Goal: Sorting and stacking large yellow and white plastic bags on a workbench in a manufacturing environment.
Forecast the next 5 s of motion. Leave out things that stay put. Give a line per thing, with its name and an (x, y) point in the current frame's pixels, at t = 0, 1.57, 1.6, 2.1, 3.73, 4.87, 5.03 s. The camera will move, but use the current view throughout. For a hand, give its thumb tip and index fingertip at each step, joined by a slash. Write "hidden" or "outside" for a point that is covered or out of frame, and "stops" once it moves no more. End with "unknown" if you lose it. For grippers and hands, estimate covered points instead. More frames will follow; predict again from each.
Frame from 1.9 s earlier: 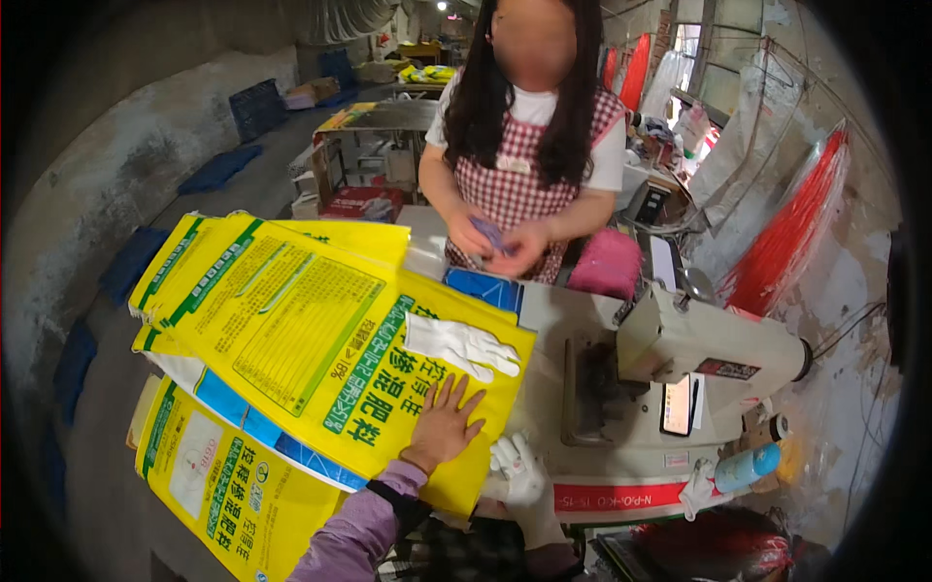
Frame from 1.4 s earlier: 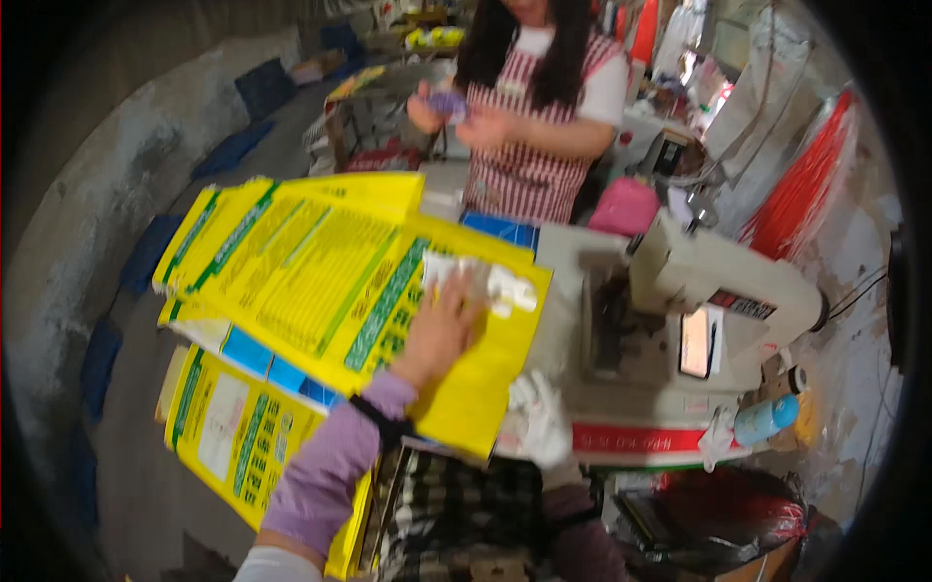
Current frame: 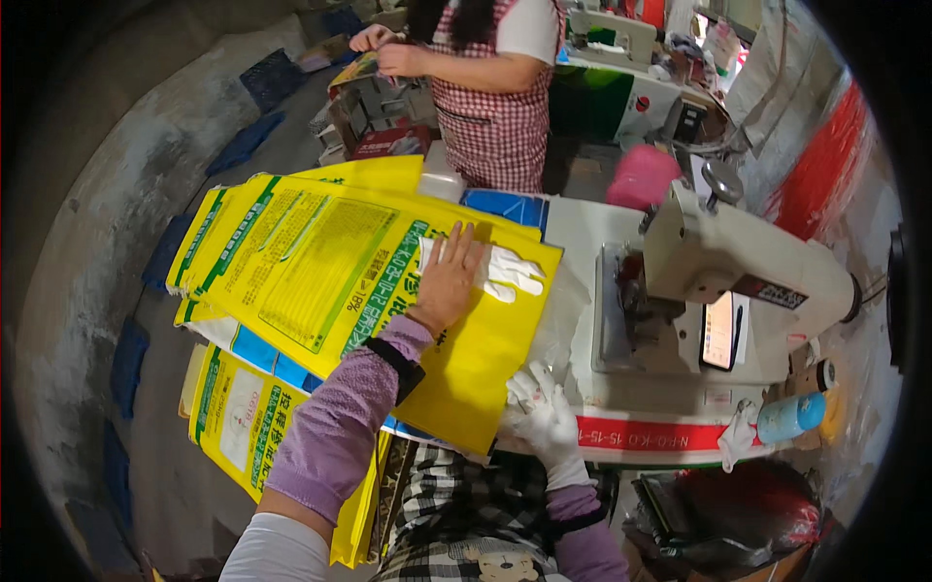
loose white glove: (485, 268) (538, 422) (537, 423) (533, 425) (630, 336) hidden hidden
yellow printed plastic bag: (364, 284) (364, 284) (364, 284) (364, 284) (364, 284) (401, 281) (370, 285)
left hand: (467, 281)/(479, 243) (443, 290)/(457, 244) (443, 289)/(459, 243) (469, 335)/(482, 305) (502, 405)/(506, 373) (510, 413)/(509, 394) (497, 405)/(489, 401)
right hand: (558, 387)/(532, 364) (540, 404)/(549, 374) (541, 404)/(549, 375) (533, 415)/(540, 384) (644, 322)/(617, 311) outside (730, 558)/(735, 545)

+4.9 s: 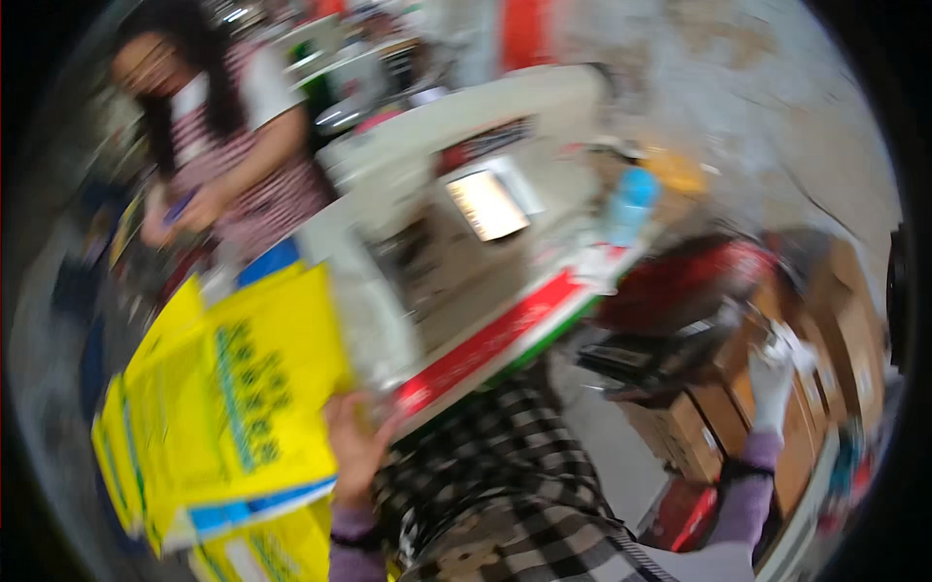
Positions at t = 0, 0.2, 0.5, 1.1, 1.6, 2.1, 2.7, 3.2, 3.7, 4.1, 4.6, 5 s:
yellow printed plastic bag: (226, 396) (213, 418) (213, 424) (213, 424) (217, 414) (218, 455) (216, 450) (217, 457) (220, 475) (282, 405) (299, 383) (305, 387)
left hand: (376, 418)/(359, 405) (363, 421)/(355, 423) (346, 438)/(342, 432) (341, 450)/(338, 455) (337, 443)/(341, 449) (347, 544)/(345, 547) (325, 537)/(327, 540) (335, 549)/(334, 553) (211, 570)/(210, 569) (293, 295)/(309, 276) (350, 281)/(364, 274) (351, 294)/(371, 286)
right hand: (751, 349)/(751, 339) (682, 341)/(675, 328) (358, 466)/(358, 428) (344, 456)/(344, 446) (351, 441)/(347, 448) (361, 379)/(345, 381) (318, 339)/(314, 276) (332, 344)/(337, 340) (300, 474)/(289, 465) (435, 399)/(425, 381) (475, 390)/(462, 372) (478, 393)/(477, 392)

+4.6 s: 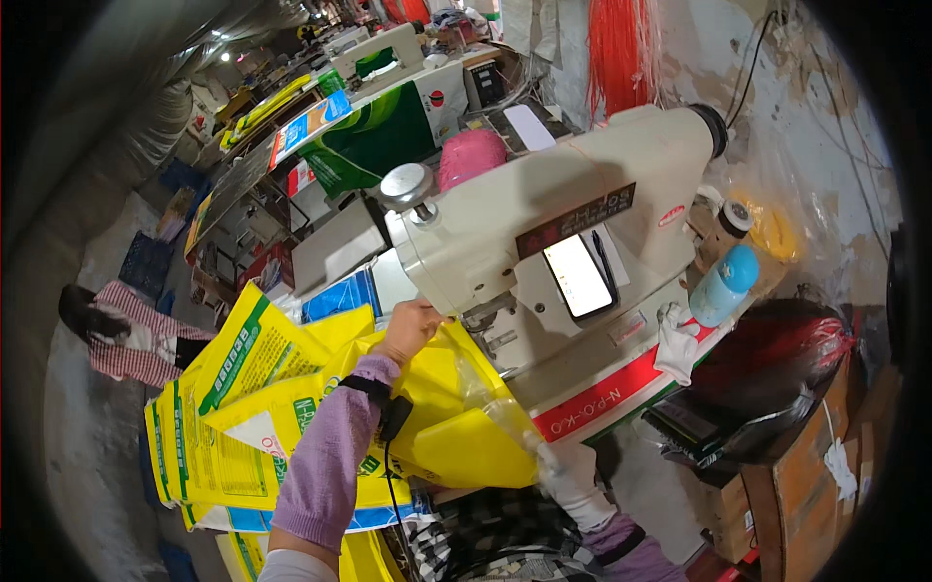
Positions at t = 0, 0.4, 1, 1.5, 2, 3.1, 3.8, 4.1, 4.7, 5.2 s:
yellow printed plastic bag: (364, 415) (369, 422) (324, 379) (343, 392) (347, 398) (326, 404) (344, 382) (304, 387) (271, 423) (316, 438)
left hand: (430, 320)/(446, 315) (430, 335)/(452, 330) (395, 444)/(385, 440) (461, 507)/(462, 500) (471, 527)/(470, 521) (492, 534)/(490, 527) (305, 471)/(309, 381) (143, 414)/(147, 400) (492, 370)/(491, 355) (488, 400)/(480, 367)
right hand: (537, 454)/(528, 436) (538, 464)/(536, 462) (508, 416)/(497, 399) (464, 445)/(448, 433) (492, 493)/(481, 471) (484, 440)/(485, 402) (482, 406)/(485, 404) (448, 453)/(447, 433) (455, 525)/(460, 519) (507, 512)/(521, 508)

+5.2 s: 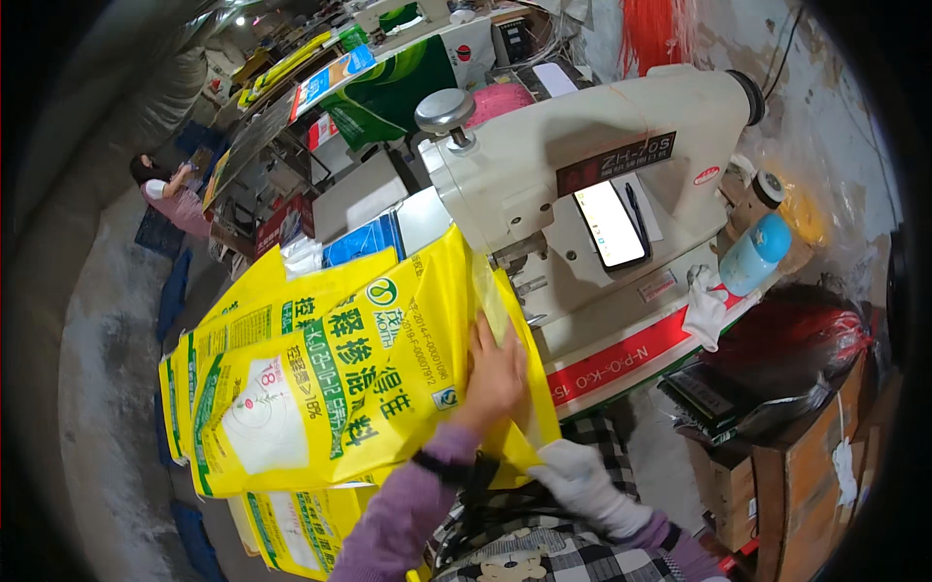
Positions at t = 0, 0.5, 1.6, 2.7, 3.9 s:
yellow printed plastic bag: (338, 386) (324, 312) (279, 492) (288, 537) (288, 537)
left hand: (517, 354)/(511, 319) (306, 405)/(308, 371) outside (368, 499)/(352, 483) (418, 397)/(413, 389)
right hand: (530, 472)/(544, 469) (461, 406)/(474, 396) (451, 488)/(443, 484) (406, 160)/(309, 162) (459, 355)/(451, 351)

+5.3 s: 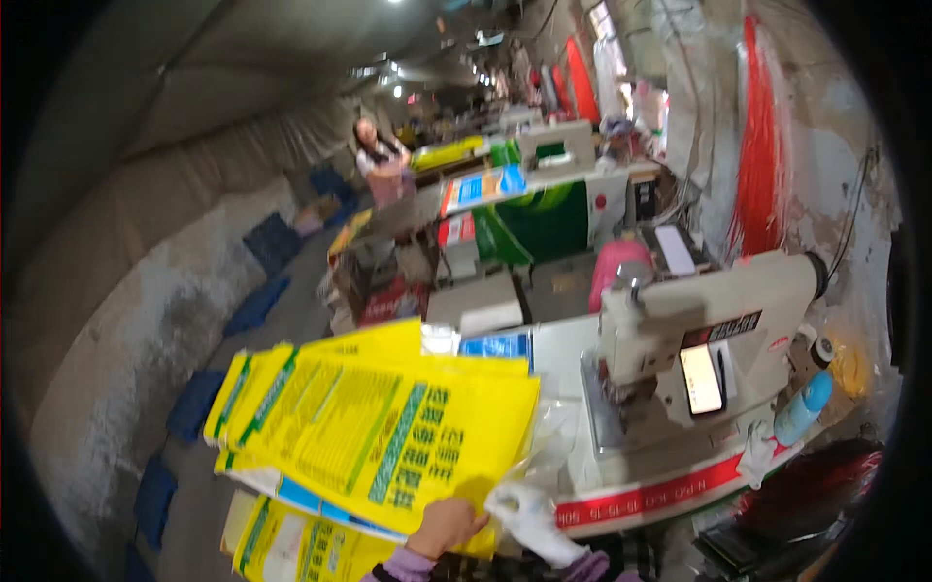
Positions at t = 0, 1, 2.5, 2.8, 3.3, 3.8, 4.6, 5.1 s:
yellow printed plastic bag: (386, 436) (383, 455) (383, 449) (375, 464) (402, 458) (502, 449) (518, 413) (492, 417)
left hand: (491, 505)/(475, 504) (408, 563)/(394, 572) (398, 551)/(394, 561) outside (416, 354)/(428, 344) (578, 388)/(589, 390) (585, 497)/(601, 471) (543, 545)/(531, 539)
right hand: (491, 506)/(496, 502) (588, 435)/(561, 413) (533, 453)/(524, 437) (530, 425)/(531, 416) (497, 525)/(494, 508) (619, 530)/(630, 503) (612, 517)/(613, 500) (566, 480)/(560, 471)

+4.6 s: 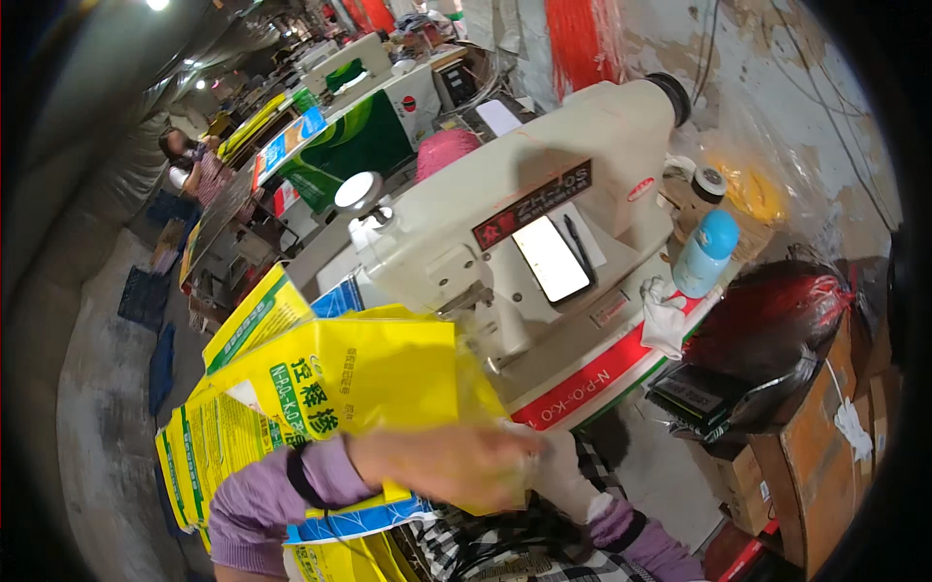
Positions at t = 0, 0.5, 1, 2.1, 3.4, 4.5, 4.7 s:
yellow printed plastic bag: (342, 390) (334, 396) (358, 396) (364, 393) (312, 416) (288, 411) (301, 397)
left hand: (459, 447)/(469, 408) (451, 506)/(441, 499) (489, 477)/(482, 469) (422, 443)/(403, 411) (226, 482)/(227, 459) (315, 499)/(300, 463) (310, 470)/(308, 443)
right hand: (515, 446)/(504, 429) (450, 420)/(441, 413) (479, 491)/(471, 461) (477, 388)/(478, 383) (462, 512)/(447, 483) (482, 458)/(490, 441) (459, 451)/(462, 437)

